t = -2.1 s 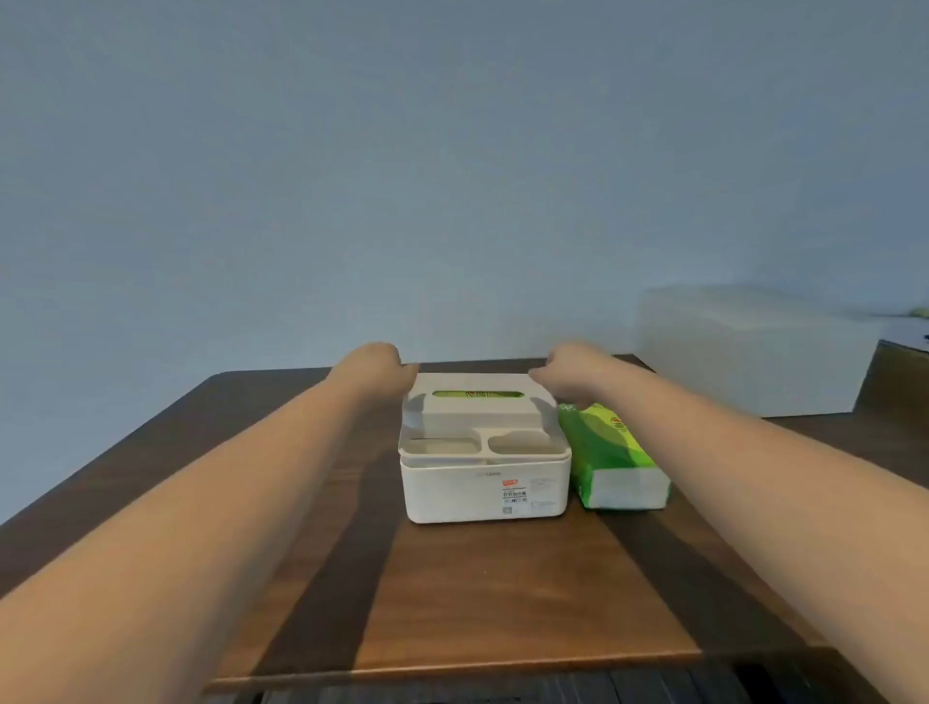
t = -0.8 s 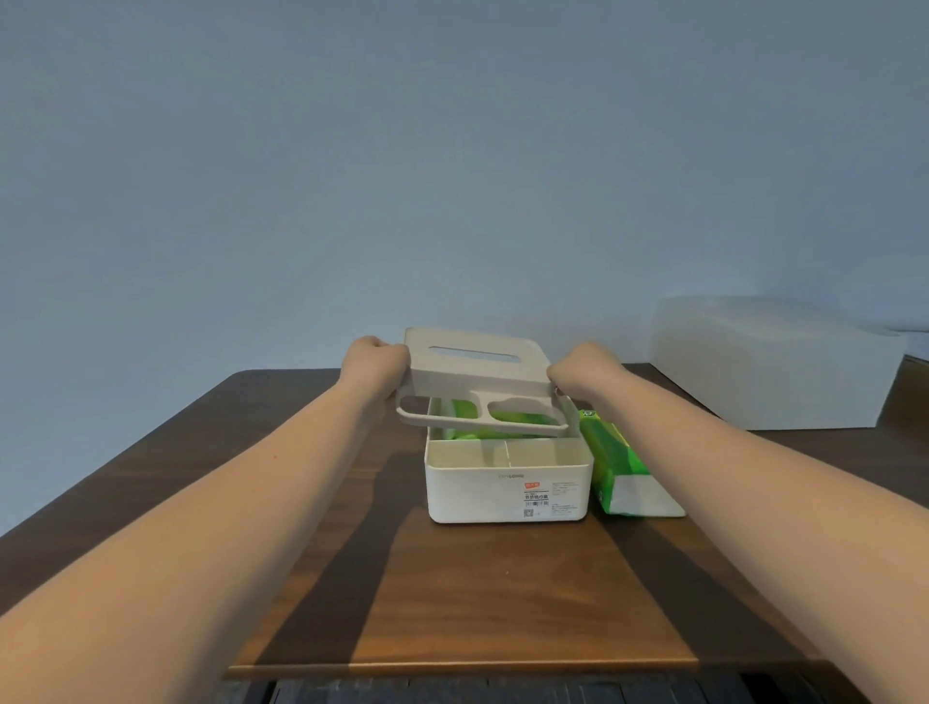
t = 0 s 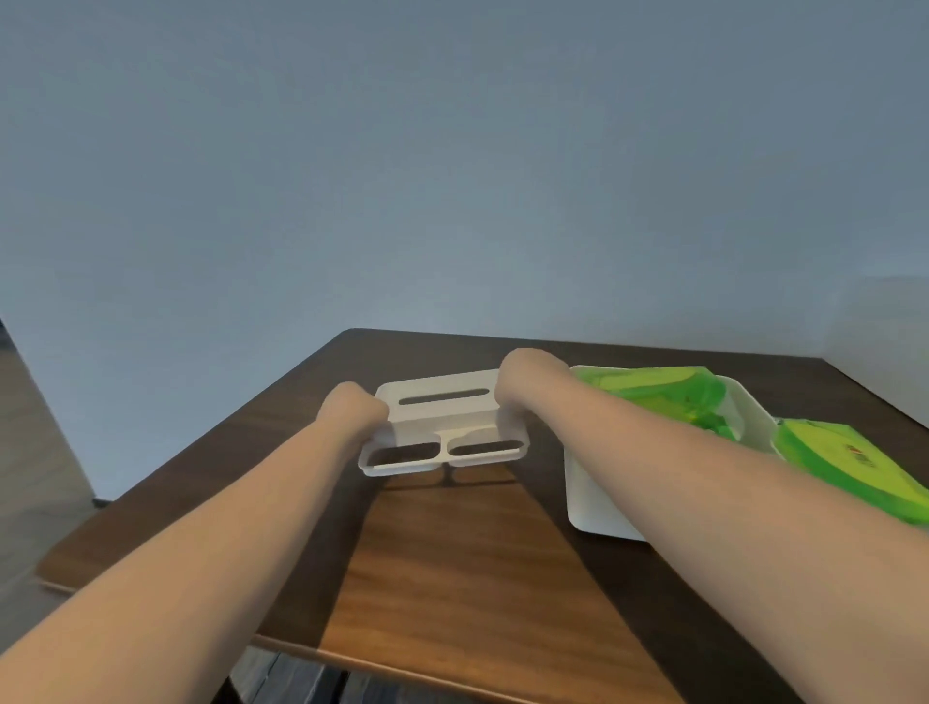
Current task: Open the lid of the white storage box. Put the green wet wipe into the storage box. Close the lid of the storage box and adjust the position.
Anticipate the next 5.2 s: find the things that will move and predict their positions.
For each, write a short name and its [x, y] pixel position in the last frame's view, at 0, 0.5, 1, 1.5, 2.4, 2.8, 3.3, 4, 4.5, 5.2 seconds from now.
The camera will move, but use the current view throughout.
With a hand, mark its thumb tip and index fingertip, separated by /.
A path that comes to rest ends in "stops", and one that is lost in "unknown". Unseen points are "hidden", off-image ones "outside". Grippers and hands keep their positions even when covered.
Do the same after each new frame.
white slotted storage box lid: [443, 421] [448, 435] [479, 429] [479, 429] [479, 429] [479, 429] [479, 429] [479, 429] [479, 429] [443, 434]
flat crumpled green wipe pack: [660, 396] [660, 396] [660, 396] [669, 403] [676, 286] [605, 332] [581, 363] [572, 379] stops
full green wipe pack: [856, 467] [856, 467] [856, 467] [856, 467] [857, 461] [815, 337] [703, 383] [691, 408] stops
left hand: [363, 421]/[368, 424] [384, 424]/[386, 426] [464, 373]/[471, 375] [616, 397]/[598, 358] [596, 287]/[595, 289] [533, 326]/[538, 327] [539, 365]/[546, 363] [532, 367]/[526, 351] [432, 378]/[426, 370] [381, 418]/[378, 434]
right hand: [515, 413]/[521, 408] [522, 419]/[526, 425] [596, 344]/[587, 354] [752, 401]/[781, 397] [772, 424]/[805, 384] [756, 323]/[778, 265] [674, 402]/[620, 335] [655, 425]/[610, 377] [537, 369]/[530, 359] [494, 403]/[494, 399]

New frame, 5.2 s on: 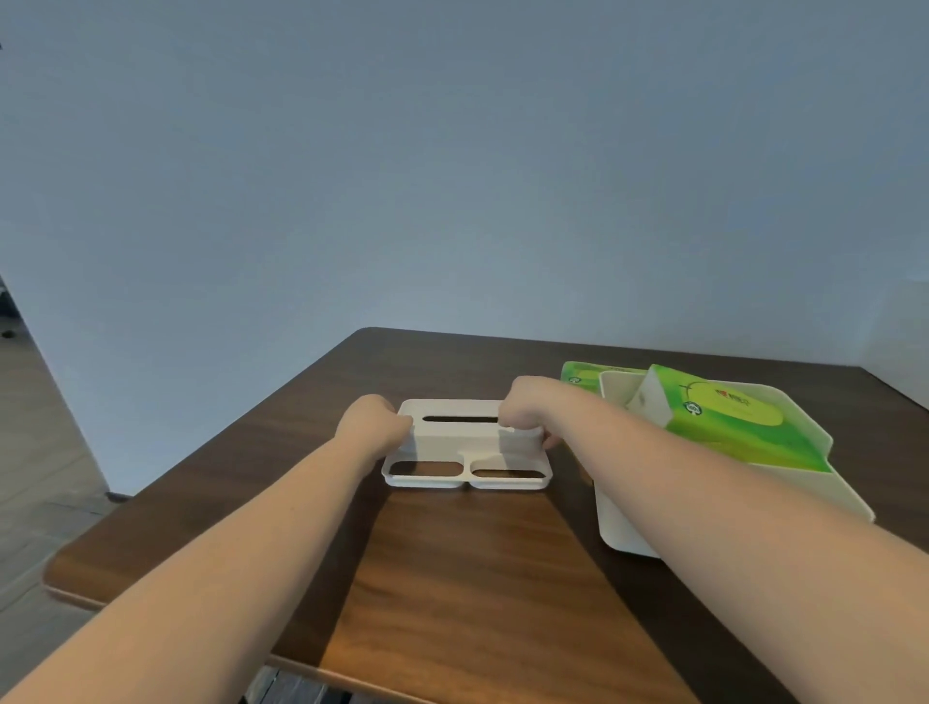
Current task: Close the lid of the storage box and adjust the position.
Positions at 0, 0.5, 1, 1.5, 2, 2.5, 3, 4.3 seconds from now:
white slotted storage box lid: [466, 443] [498, 392] [704, 388] [742, 439] [721, 438] [716, 435] [725, 436] [749, 448]
white storage box: [726, 486] [726, 486] [726, 486] [726, 486] [726, 486] [726, 486] [726, 486] [717, 518]
left hand: [399, 423]/[395, 439] [409, 382]/[424, 380] [568, 363]/[572, 362] [595, 398]/[599, 391] [592, 400]/[592, 374] [595, 401]/[613, 397] [605, 385]/[620, 409] [620, 466]/[628, 485]
right hand: [519, 410]/[517, 405] [546, 354]/[546, 354] [744, 346]/[738, 346] [805, 422]/[805, 430] [792, 416]/[784, 415] [796, 411]/[772, 399] [800, 425]/[778, 421] [851, 506]/[819, 512]

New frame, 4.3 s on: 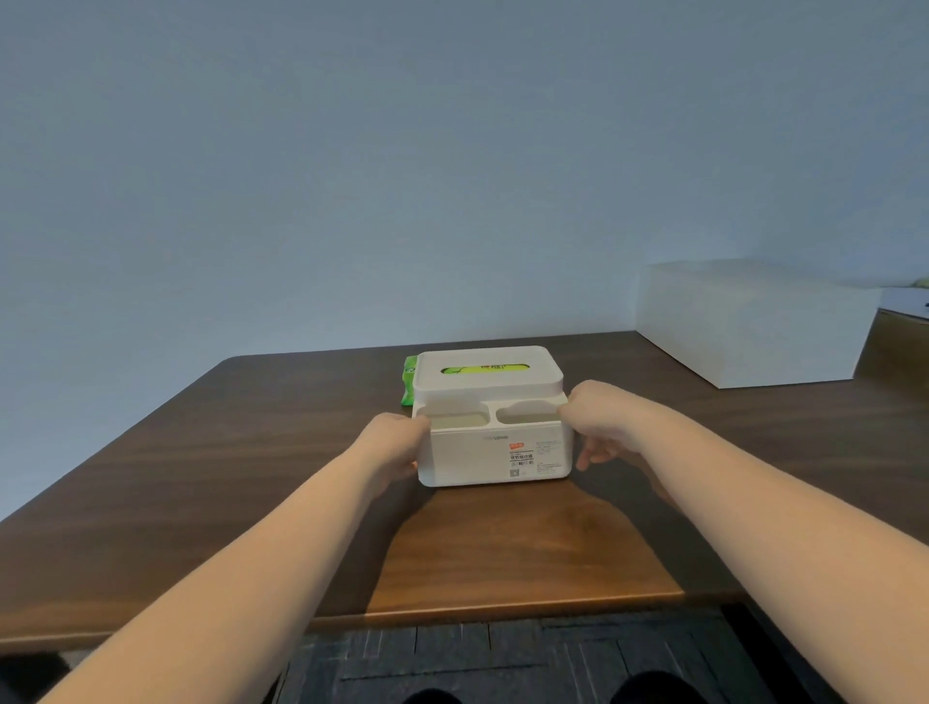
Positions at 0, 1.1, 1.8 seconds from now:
white slotted storage box lid: [489, 388] [608, 321] [616, 303]
white storage box: [493, 446] [611, 363] [618, 338]
full green wipe pack: [486, 369] [609, 298] [613, 286]
left hand: [426, 423]/[434, 437] [557, 341]/[557, 359] [572, 316]/[573, 333]
right hand: [571, 417]/[563, 428] [671, 350]/[669, 347] [665, 320]/[668, 322]

